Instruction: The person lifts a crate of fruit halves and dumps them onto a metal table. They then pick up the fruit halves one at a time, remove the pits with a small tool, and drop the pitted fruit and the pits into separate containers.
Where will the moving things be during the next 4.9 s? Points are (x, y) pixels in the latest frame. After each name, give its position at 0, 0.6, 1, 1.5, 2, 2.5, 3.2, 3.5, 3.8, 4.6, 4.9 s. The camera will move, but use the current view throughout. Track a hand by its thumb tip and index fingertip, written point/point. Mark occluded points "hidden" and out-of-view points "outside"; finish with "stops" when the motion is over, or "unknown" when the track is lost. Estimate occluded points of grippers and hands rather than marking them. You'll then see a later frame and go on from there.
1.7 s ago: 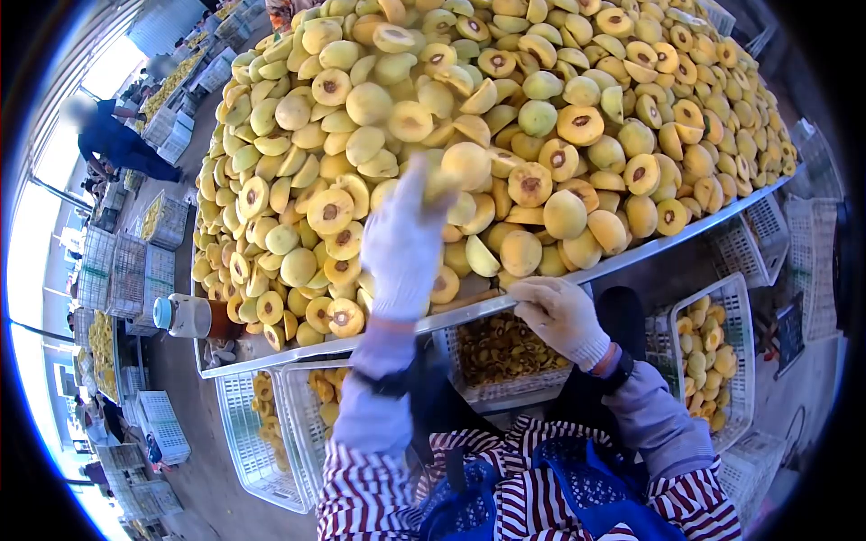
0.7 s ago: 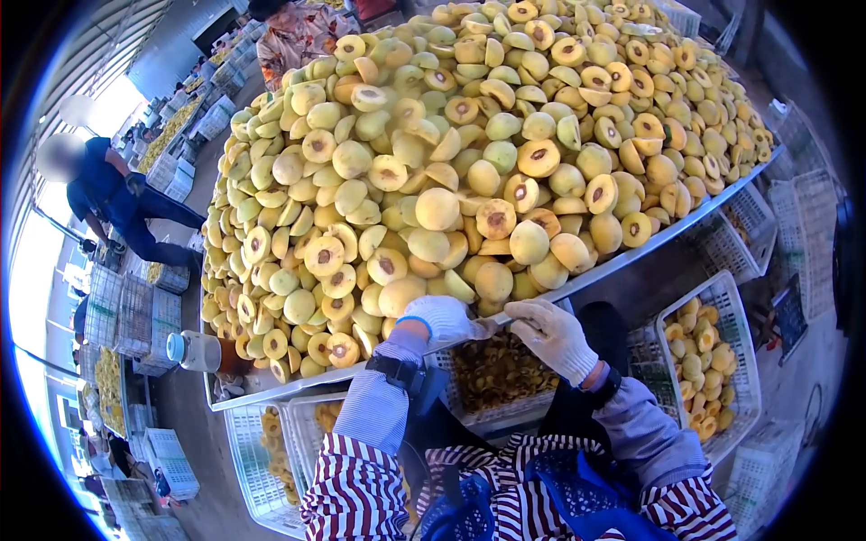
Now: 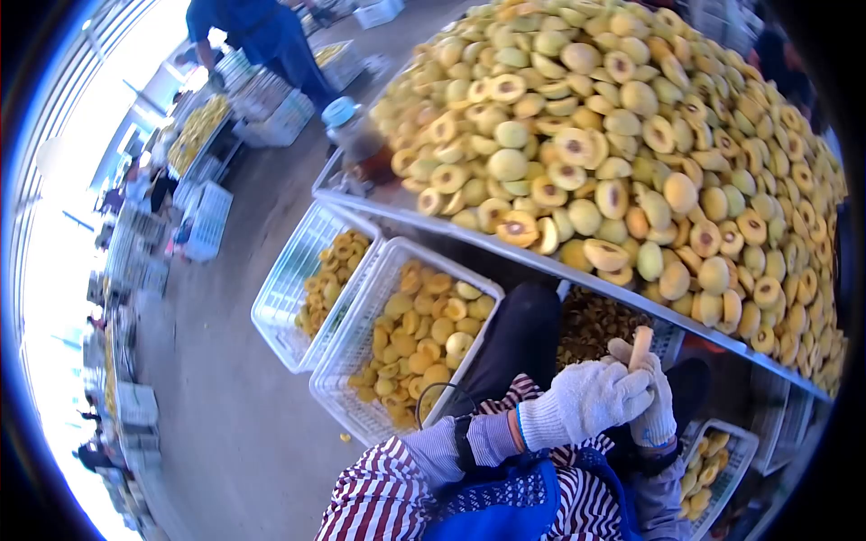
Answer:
wooden-handled pitting tool: (640, 349) (569, 366) (552, 370) (671, 400) (679, 376) (668, 353) (686, 357) (677, 359) (663, 364) (683, 391) (682, 400)
white plastic crate of peach halves: (410, 345) (392, 350) (397, 346) (473, 349) stops
yellow peach half: hidden hidden hidden hidden (634, 203) (628, 197) (661, 320) (678, 333) (685, 339) (708, 370) (708, 373)
left hand: (633, 397)/(639, 386) (426, 438)/(418, 421) (434, 420)/(429, 412) (446, 390)/(438, 375) (636, 221)/(621, 196) (636, 216)/(614, 178) (666, 280)/(668, 276) (685, 293)/(681, 287) (688, 313)/(687, 301) (715, 356)/(724, 333) (720, 365)/(728, 346)
right hand: (653, 358)/(618, 349) (579, 356)/(566, 339) (559, 367)/(544, 346) (676, 393)/(664, 371) (667, 387)/(667, 372) (658, 362)/(666, 347) (669, 365)/(686, 342) (662, 365)/(682, 349) (646, 377)/(664, 366) (678, 401)/(645, 421) (681, 410)/(645, 431)

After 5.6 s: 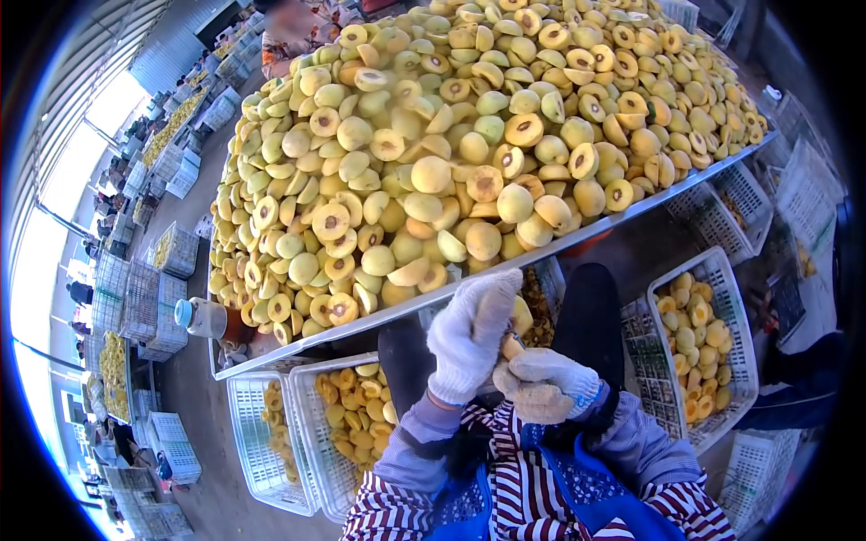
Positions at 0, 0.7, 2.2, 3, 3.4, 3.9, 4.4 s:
wooden-handled pitting tool: (511, 348) (506, 319) (465, 269) (466, 265) (466, 262) (464, 263) (456, 286)
yellow peach half: (518, 316) (379, 335) hidden hidden hidden hidden hidden
yellow peach half: hidden hidden (406, 249) (389, 254) (390, 253) (275, 277) (361, 313)
left hand: (504, 294)/(510, 284) (348, 315)/(359, 306) (418, 255)/(389, 247) (398, 253)/(372, 255) (396, 254)/(375, 250) (272, 279)/(276, 267) (353, 309)/(367, 292)
right hand: (520, 358)/(506, 387) (499, 341)/(497, 359) (457, 286)/(457, 283) (453, 282)/(459, 283) (457, 278)/(458, 279) (452, 276)/(459, 282) (439, 298)/(447, 301)

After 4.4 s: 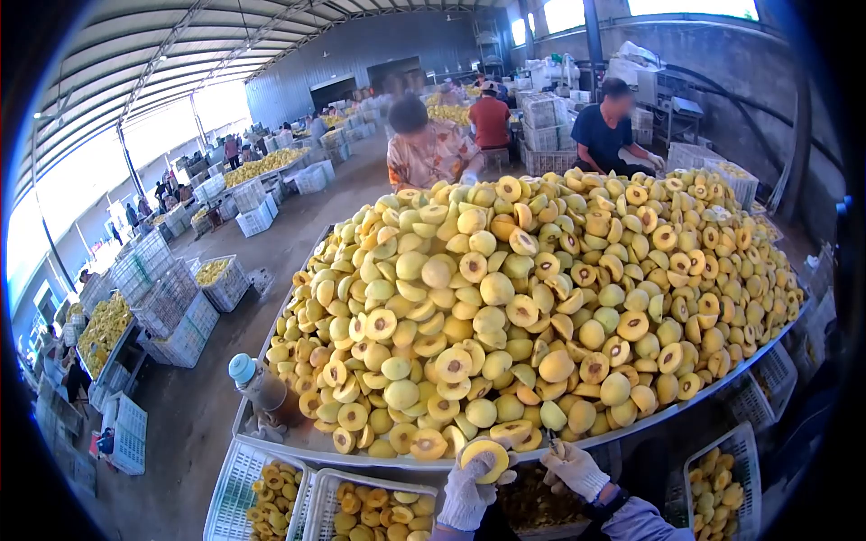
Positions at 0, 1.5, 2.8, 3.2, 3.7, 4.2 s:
wooden-handled pitting tool: (559, 450) (552, 480) (557, 486) (577, 490) (590, 507) (580, 494)
yellow peach half: (483, 460) (528, 478) (554, 468) (579, 462) (578, 465) hidden
left hand: (483, 456)/(490, 443) (496, 472)/(518, 445) (539, 461)/(533, 438) (570, 456)/(565, 436) (559, 438)/(586, 437) (520, 420)/(523, 395)
right hand: (543, 458)/(545, 461) (536, 495)/(553, 484) (550, 503)/(555, 485) (566, 502)/(555, 506) (591, 523)/(577, 538) (575, 507)/(572, 513)

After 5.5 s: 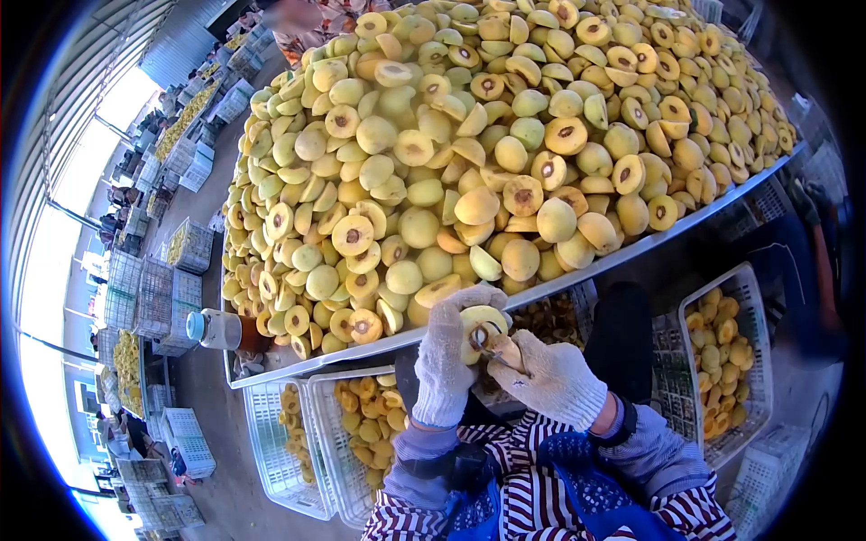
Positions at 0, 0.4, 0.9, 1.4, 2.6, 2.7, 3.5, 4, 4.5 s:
wooden-handled pitting tool: (505, 350) (518, 368) (527, 376) (524, 376) (558, 394) (554, 386) (600, 411) (624, 418) (604, 415)
greenish-yellow peach half: (482, 331) (499, 343) (518, 358) (516, 357) (550, 361) (559, 357) (590, 381) (618, 391) (477, 381)
left hand: (434, 308)/(481, 294) (470, 318)/(496, 315) (522, 336)/(528, 325) (489, 359)/(495, 319) (568, 346)/(563, 320) (568, 338)/(567, 324) (613, 359)/(618, 335) (645, 368)/(646, 340) (435, 359)/(460, 335)
right hand: (491, 374)/(512, 353) (501, 394)/(518, 371) (514, 400)/(520, 370) (508, 408)/(523, 383) (548, 415)/(537, 442) (544, 411)/(534, 435) (597, 424)/(593, 450) (622, 431)/(618, 456) (589, 442)/(586, 455)

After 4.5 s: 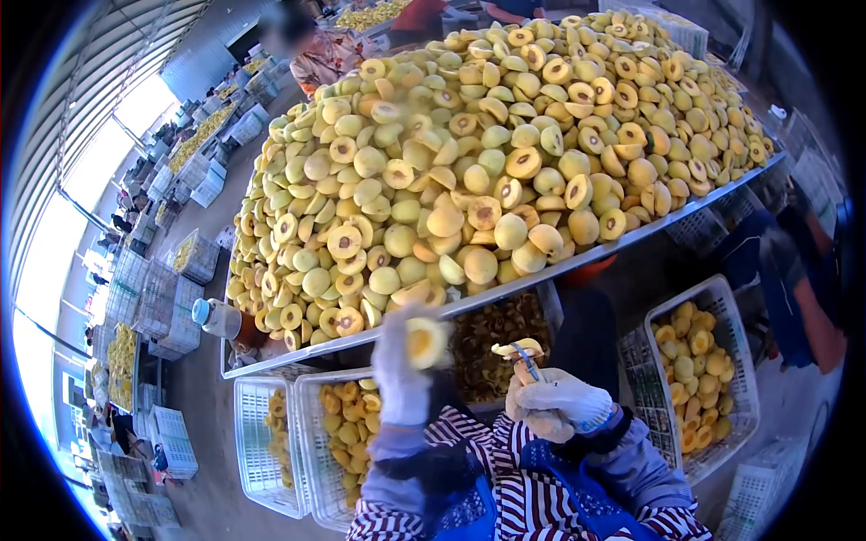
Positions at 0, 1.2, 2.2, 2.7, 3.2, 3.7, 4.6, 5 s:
wooden-handled pitting tool: (528, 371) (487, 330) (464, 345) (460, 350) (473, 352) (470, 344) (466, 358) (463, 341)
orange-yellow peach half: (445, 219) (438, 307) (443, 307) (447, 315) (457, 312) (461, 304) (460, 308) (439, 314)
left hand: (388, 315)/(414, 307) (448, 326)/(425, 298) (424, 293)/(451, 276) (461, 306)/(463, 291) (476, 307)/(463, 276) (472, 296)/(486, 280) (425, 276)/(477, 271) (401, 288)/(442, 280)
right hand: (514, 392)/(516, 411) (468, 348)/(479, 333) (443, 360)/(457, 352) (445, 365)/(450, 390) (461, 360)/(468, 387) (464, 354)/(473, 384) (464, 370)/(464, 393) (443, 357)/(448, 369)

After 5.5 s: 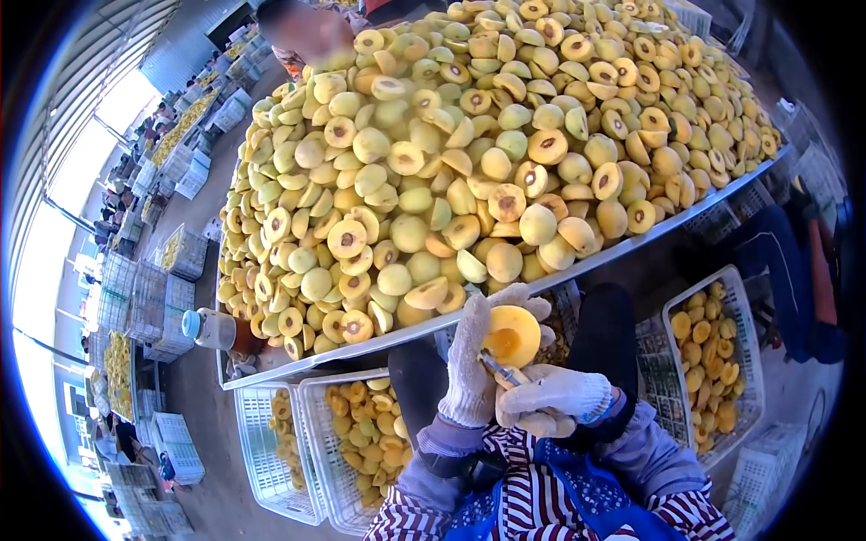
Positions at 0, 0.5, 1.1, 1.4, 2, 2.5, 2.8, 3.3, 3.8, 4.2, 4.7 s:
wooden-handled pitting tool: (507, 376) (510, 348) (507, 341) (515, 337) (530, 328) (498, 339) (496, 351) (503, 355) (520, 367) (518, 374) (502, 395)
peach half with brown blemish: (506, 203) (506, 203) (506, 203) (506, 203) (487, 190) (442, 303) (466, 329) (494, 323) (526, 332) (529, 346) (495, 329)
left hand: (469, 301)/(522, 294) (480, 316)/(486, 291) (355, 358)/(327, 343) (490, 230)/(488, 205) (493, 201)/(466, 179) (429, 293)/(446, 267) (418, 314)/(461, 289) (467, 319)/(479, 298) (516, 322)/(527, 296) (495, 318)/(545, 310) (456, 292)/(504, 288)
right hand: (500, 411)/(508, 429) (489, 363)/(496, 345) (494, 363)/(499, 346) (502, 355)/(510, 343) (515, 341)/(519, 331) (484, 361)/(495, 347) (484, 380)/(482, 365) (480, 377)/(487, 374) (499, 386)/(514, 418) (515, 393)/(510, 416) (497, 423)/(503, 440)

